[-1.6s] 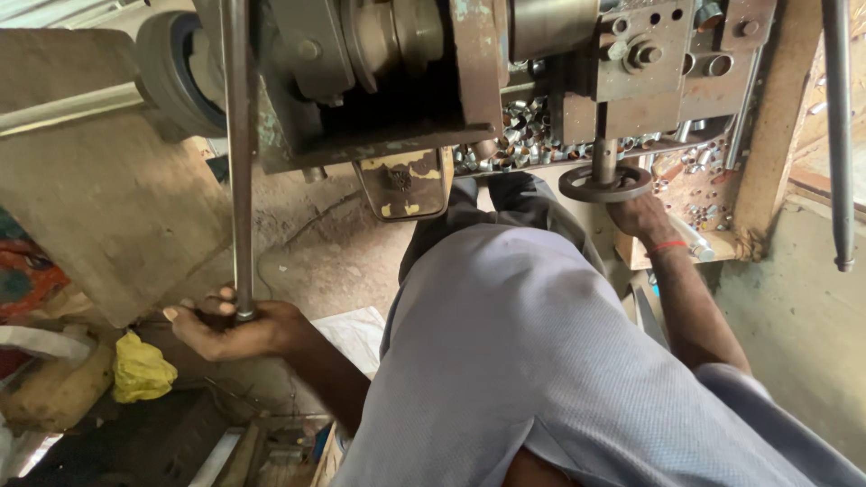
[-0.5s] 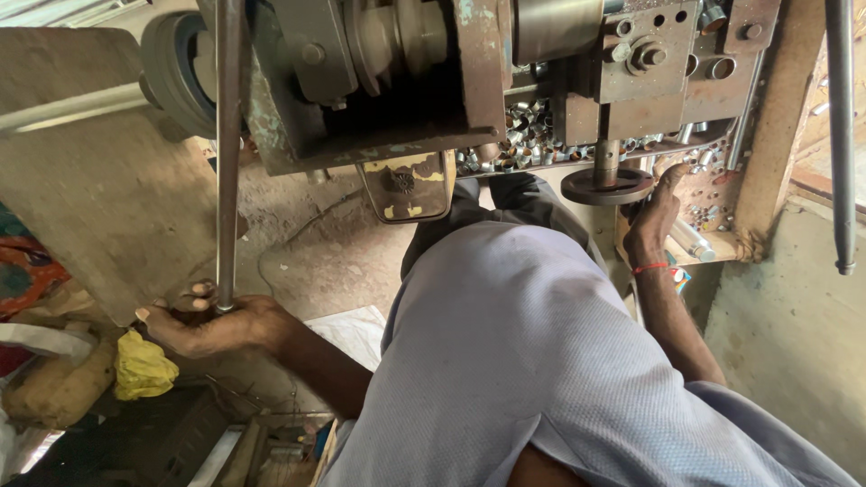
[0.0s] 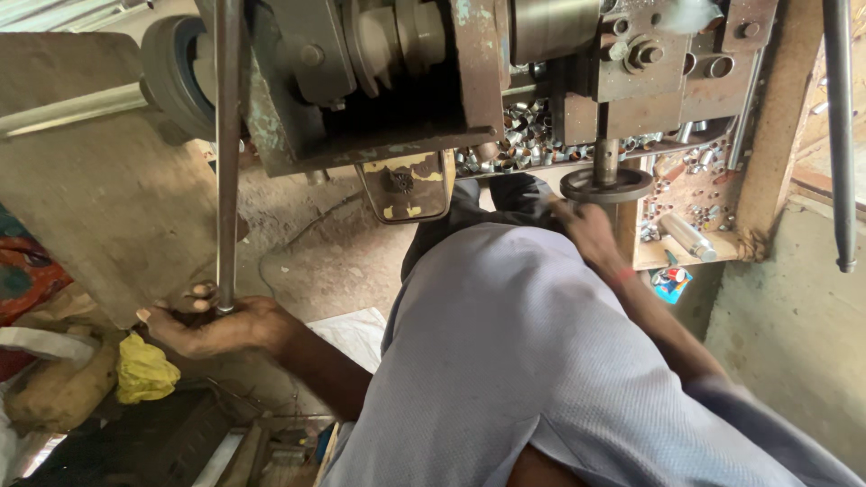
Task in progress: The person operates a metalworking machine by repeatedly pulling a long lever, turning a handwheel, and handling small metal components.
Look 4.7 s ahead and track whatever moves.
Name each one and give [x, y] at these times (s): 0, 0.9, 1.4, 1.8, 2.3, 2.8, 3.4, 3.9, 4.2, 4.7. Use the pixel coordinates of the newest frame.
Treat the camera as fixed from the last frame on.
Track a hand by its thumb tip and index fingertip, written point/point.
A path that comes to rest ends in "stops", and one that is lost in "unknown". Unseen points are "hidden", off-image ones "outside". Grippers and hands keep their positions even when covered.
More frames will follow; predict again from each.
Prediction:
left hand: [159, 328]/[143, 301] [166, 326]/[149, 302] [190, 325]/[148, 313] [167, 331]/[151, 307] [197, 319]/[160, 315] [221, 300]/[184, 321] [170, 331]/[150, 309] [203, 307]/[161, 318] [188, 303]/[150, 316] [156, 324]/[175, 310]
right hand: [565, 188]/[569, 212] [586, 205]/[577, 201] [647, 173]/[605, 180] [689, 152]/[631, 181] [573, 185]/[562, 200] [566, 194]/[563, 194] [596, 190]/[591, 176] [693, 155]/[628, 169] [702, 154]/[635, 182] [607, 188]/[596, 187]

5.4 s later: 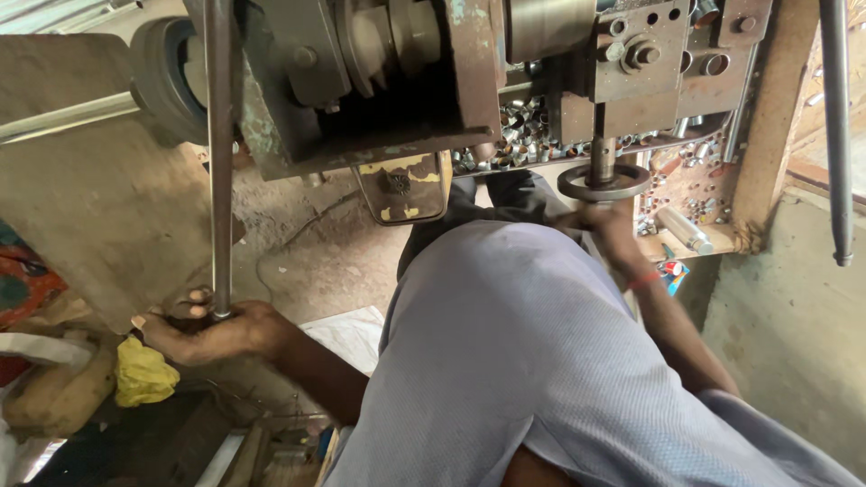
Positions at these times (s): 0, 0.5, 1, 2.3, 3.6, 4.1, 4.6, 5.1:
left hand: [203, 301]/[150, 322] [185, 324]/[148, 324] [170, 336]/[141, 321] [198, 294]/[153, 325] [192, 311]/[154, 327] [211, 308]/[175, 330] [185, 320]/[144, 322] [186, 304]/[145, 326]
right hand: [584, 195]/[577, 186] [648, 168]/[604, 178] [691, 149]/[622, 168] [596, 197]/[578, 189] [560, 185]/[559, 183] [564, 194]/[553, 187] [595, 186]/[583, 182] [680, 157]/[621, 168]

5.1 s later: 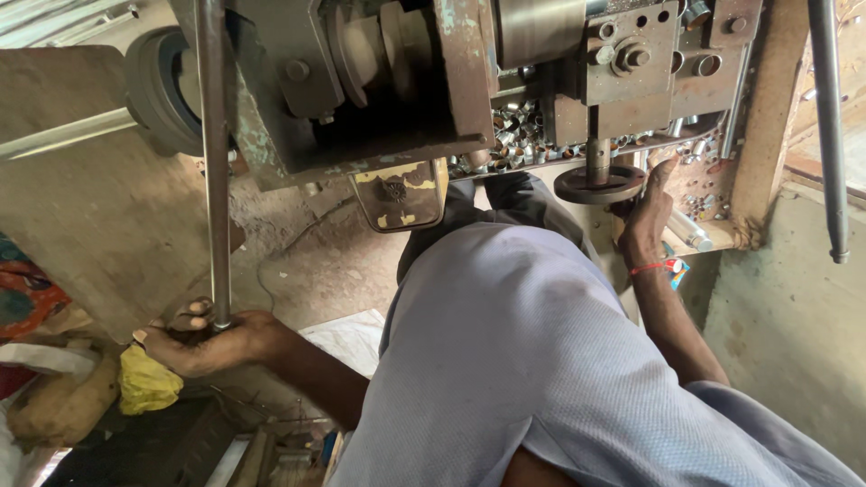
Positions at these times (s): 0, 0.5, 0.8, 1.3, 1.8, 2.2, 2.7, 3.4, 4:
left hand: [186, 314]/[146, 337] [190, 308]/[153, 336] [181, 327]/[147, 336] [164, 341]/[147, 327] [195, 309]/[152, 332] [169, 338]/[146, 323] [179, 333]/[148, 328] [166, 336]/[150, 320] [203, 329]/[182, 333]
right hand: [676, 156]/[617, 168] [684, 144]/[620, 170] [634, 169]/[589, 191] [581, 208]/[563, 208] [573, 195]/[562, 203] [583, 184]/[578, 195] [681, 153]/[617, 175] [566, 182]/[568, 184] [567, 178]/[550, 168]

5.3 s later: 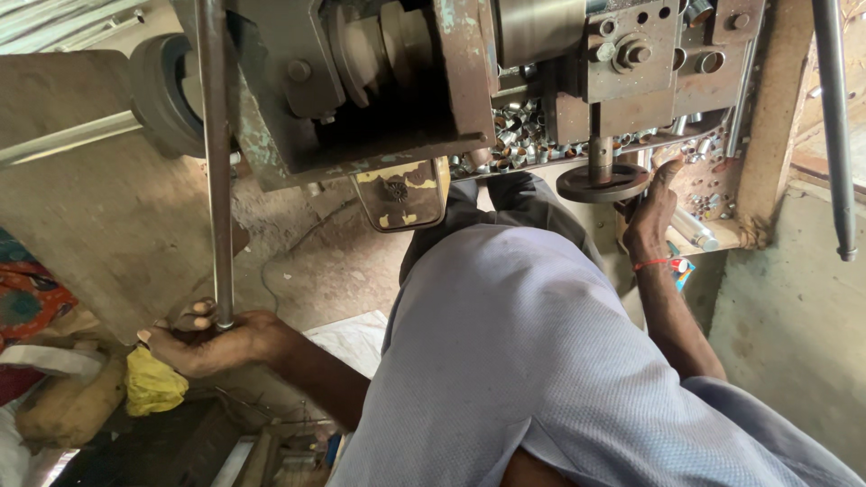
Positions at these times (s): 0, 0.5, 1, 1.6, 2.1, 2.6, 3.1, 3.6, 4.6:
left hand: [166, 345]/[151, 324] [186, 336]/[156, 335] [221, 308]/[188, 335] [165, 342]/[149, 325] [186, 323]/[156, 333] [173, 335]/[151, 322] [166, 338]/[157, 325] [149, 339]/[165, 323] [178, 332]/[153, 326]
right hand: [686, 148]/[624, 173] [569, 179]/[572, 173] [574, 178]/[563, 172] [586, 189]/[576, 187] [685, 146]/[623, 174] [626, 167]/[593, 194] [589, 205]/[571, 207] [569, 196]/[554, 206] [686, 151]/[627, 181]

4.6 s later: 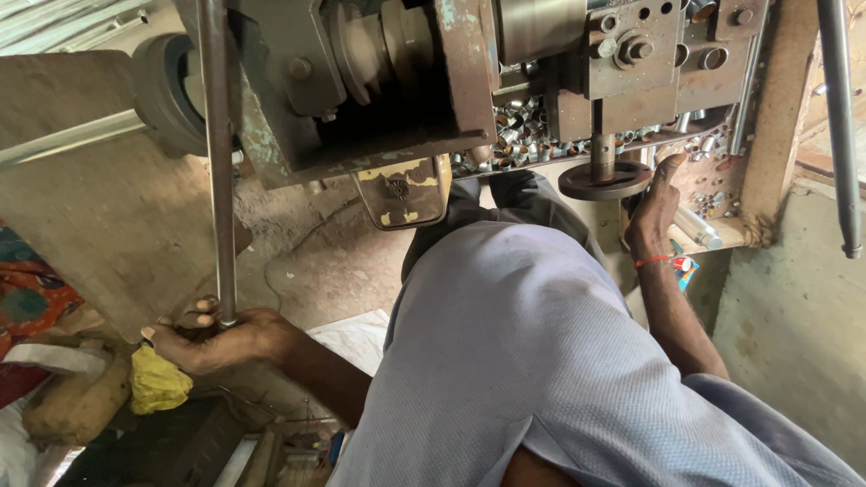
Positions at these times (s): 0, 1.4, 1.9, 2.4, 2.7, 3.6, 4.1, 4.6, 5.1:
left hand: [182, 330]/[157, 324] [169, 334]/[170, 323] [170, 338]/[156, 319] [169, 342]/[153, 319] [171, 344]/[153, 322] [207, 320]/[175, 333] [161, 342]/[162, 317] [175, 331]/[164, 318] [162, 349]/[152, 318]
right hand: [689, 148]/[630, 179] [575, 186]/[570, 189] [579, 186]/[573, 198] [687, 146]/[626, 167] [694, 140]/[636, 174] [578, 195]/[573, 196] [597, 188]/[584, 180] [677, 155]/[622, 177] [690, 142]/[631, 174]

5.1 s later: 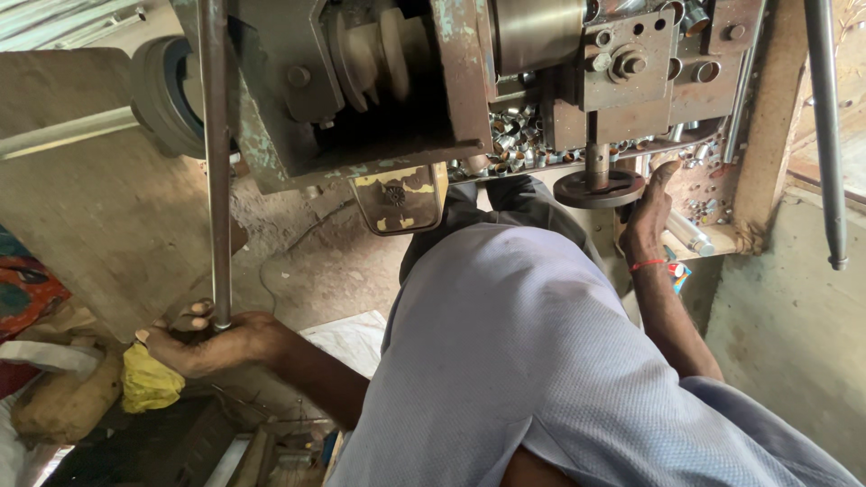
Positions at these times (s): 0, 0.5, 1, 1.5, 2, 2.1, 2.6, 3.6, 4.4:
left hand: [155, 350]/[146, 319] [210, 314]/[160, 334] [192, 337]/[173, 326] [153, 343]/[154, 317] [154, 343]/[149, 313] [154, 341]/[146, 313] [170, 338]/[158, 319] [155, 344]/[156, 314] [186, 326]/[152, 335]
right hand: [683, 152]/[625, 182] [600, 188]/[589, 182] [568, 189]/[551, 183] [579, 191]/[571, 193] [679, 153]/[618, 172] [677, 150]/[617, 174] [571, 187]/[565, 207] [590, 195]/[572, 192] [683, 154]/[619, 172]

